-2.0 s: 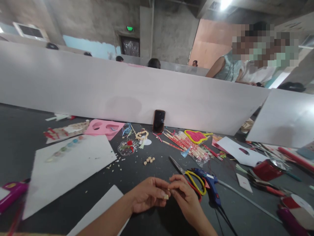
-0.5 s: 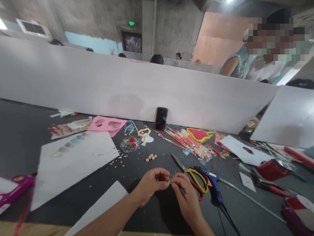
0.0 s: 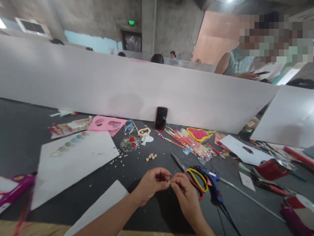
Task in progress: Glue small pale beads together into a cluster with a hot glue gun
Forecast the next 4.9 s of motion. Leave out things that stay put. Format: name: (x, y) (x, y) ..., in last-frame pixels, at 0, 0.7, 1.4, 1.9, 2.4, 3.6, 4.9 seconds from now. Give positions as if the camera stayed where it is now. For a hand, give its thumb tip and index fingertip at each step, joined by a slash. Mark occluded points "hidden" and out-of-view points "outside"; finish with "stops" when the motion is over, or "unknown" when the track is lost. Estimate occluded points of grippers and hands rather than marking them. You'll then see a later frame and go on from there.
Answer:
left hand: (171, 186)/(170, 175) (170, 184)/(169, 173) (170, 181)/(169, 172) (169, 181)/(169, 173) (169, 181)/(170, 173) (170, 182)/(169, 182) (170, 182)/(170, 182)

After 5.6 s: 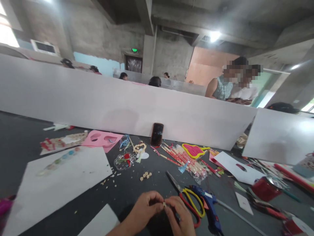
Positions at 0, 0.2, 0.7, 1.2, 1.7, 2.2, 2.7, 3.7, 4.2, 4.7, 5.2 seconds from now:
small cluster of pale beads: (164, 205) (164, 205) (165, 205) (164, 205) (164, 203) (164, 205) (164, 204) (164, 203) (154, 202) (161, 231) (158, 230)
left hand: (166, 205)/(163, 205) (166, 205)/(164, 206) (166, 205)/(164, 207) (166, 204)/(165, 207) (164, 202)/(163, 205) (164, 202)/(164, 208) (165, 203)/(164, 206) (165, 203)/(164, 205) (158, 192)/(158, 194) (164, 231)/(163, 232) (159, 226)/(160, 225)
right hand: (167, 207)/(164, 204) (167, 207)/(164, 205) (168, 207)/(165, 205) (168, 208)/(165, 204) (168, 208)/(165, 202) (168, 206)/(166, 204) (167, 207)/(165, 211) (167, 206)/(166, 209) (189, 212)/(184, 206) (198, 213)/(194, 207) (217, 201)/(217, 198)

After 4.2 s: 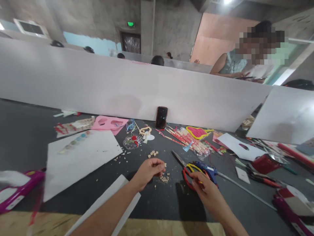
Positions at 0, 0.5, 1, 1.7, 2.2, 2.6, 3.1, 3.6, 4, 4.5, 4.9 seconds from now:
blue hot glue gun: (210, 171) (210, 171) (210, 171) (210, 171) (218, 172) (202, 179) (191, 181) (191, 181) (191, 182) (190, 181) (210, 174)
small cluster of pale beads: (162, 173) (169, 194) (167, 193) stops
left hand: (165, 165)/(165, 167) (171, 194)/(170, 195) (167, 191)/(168, 190) (158, 175)/(159, 174) (160, 171)/(161, 174) (166, 169)/(165, 169) stops
right hand: (193, 181)/(188, 176) (201, 182)/(197, 178) (219, 174)/(219, 172) (209, 175)/(213, 182) (216, 177)/(213, 175) (199, 186)/(193, 187) (189, 192)/(184, 194) (189, 193)/(185, 195) (188, 193)/(185, 197) (189, 191)/(183, 193) (211, 176)/(204, 181)

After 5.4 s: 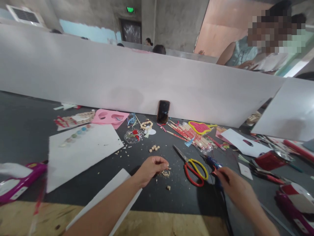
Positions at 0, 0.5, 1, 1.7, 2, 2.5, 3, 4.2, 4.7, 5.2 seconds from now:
small cluster of pale beads: (168, 187) (173, 180) (179, 171) (173, 174) stops
small pale bead: (168, 165) (167, 164) (170, 170) (172, 173) hidden hidden hidden hidden hidden hidden
left hand: (169, 164)/(168, 166) (168, 163)/(167, 163) (172, 169)/(171, 169) (174, 171)/(173, 174) stops
right hand: (214, 173)/(215, 176) (173, 187)/(165, 188) (177, 174)/(178, 171) (174, 176)/(174, 176) (173, 176)/(174, 176) (175, 177)/(174, 175) (174, 176)/(172, 175) (175, 176)/(173, 177) stops

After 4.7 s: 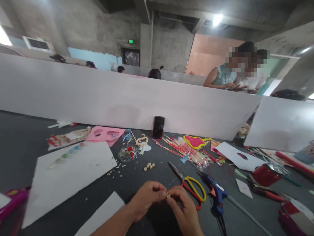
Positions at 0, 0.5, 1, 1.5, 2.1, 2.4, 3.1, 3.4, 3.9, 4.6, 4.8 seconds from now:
small cluster of pale beads: (168, 195) (167, 194) (167, 194) (167, 195) (167, 195) (167, 194) (167, 195) (171, 190) (168, 210) (165, 217) (165, 217)
left hand: (168, 193)/(167, 196) (167, 192)/(166, 196) (169, 196)/(167, 198) (168, 193)/(168, 198) (167, 193)/(168, 197) (168, 194)/(168, 197) (168, 195)/(166, 196) (161, 181)/(163, 186) (155, 189)/(159, 187) (159, 199)/(160, 196) (161, 197)/(161, 198)
right hand: (169, 196)/(168, 198) (169, 197)/(168, 198) (169, 198)/(168, 191) (168, 198)/(166, 195) (169, 199)/(167, 195) (168, 198)/(166, 195) (168, 198)/(166, 195) (172, 193)/(171, 191) (173, 210)/(170, 211) (173, 221)/(168, 212) (180, 220)/(174, 212)

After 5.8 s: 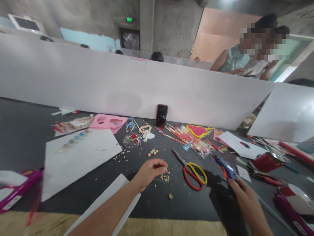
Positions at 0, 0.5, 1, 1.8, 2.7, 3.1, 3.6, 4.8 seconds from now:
blue hot glue gun: (228, 172) (211, 182) (205, 183) (194, 185) (211, 177) (217, 174) stops
small cluster of pale beads: (170, 196) (170, 196) (170, 196) (170, 196) (170, 196) (170, 196) (170, 193) (173, 183)
small pale bead: (167, 169) (168, 171) (168, 173) (168, 172) (168, 171) (168, 172) (169, 171) (172, 182)
left hand: (167, 169)/(167, 167) (168, 171)/(168, 168) (169, 173)/(167, 169) (169, 173)/(167, 172) (168, 172)/(167, 171) (168, 172)/(167, 170) (168, 173)/(167, 171) (173, 184)/(172, 181)
right hand: (227, 178)/(226, 181) (210, 190)/(204, 188) unknown

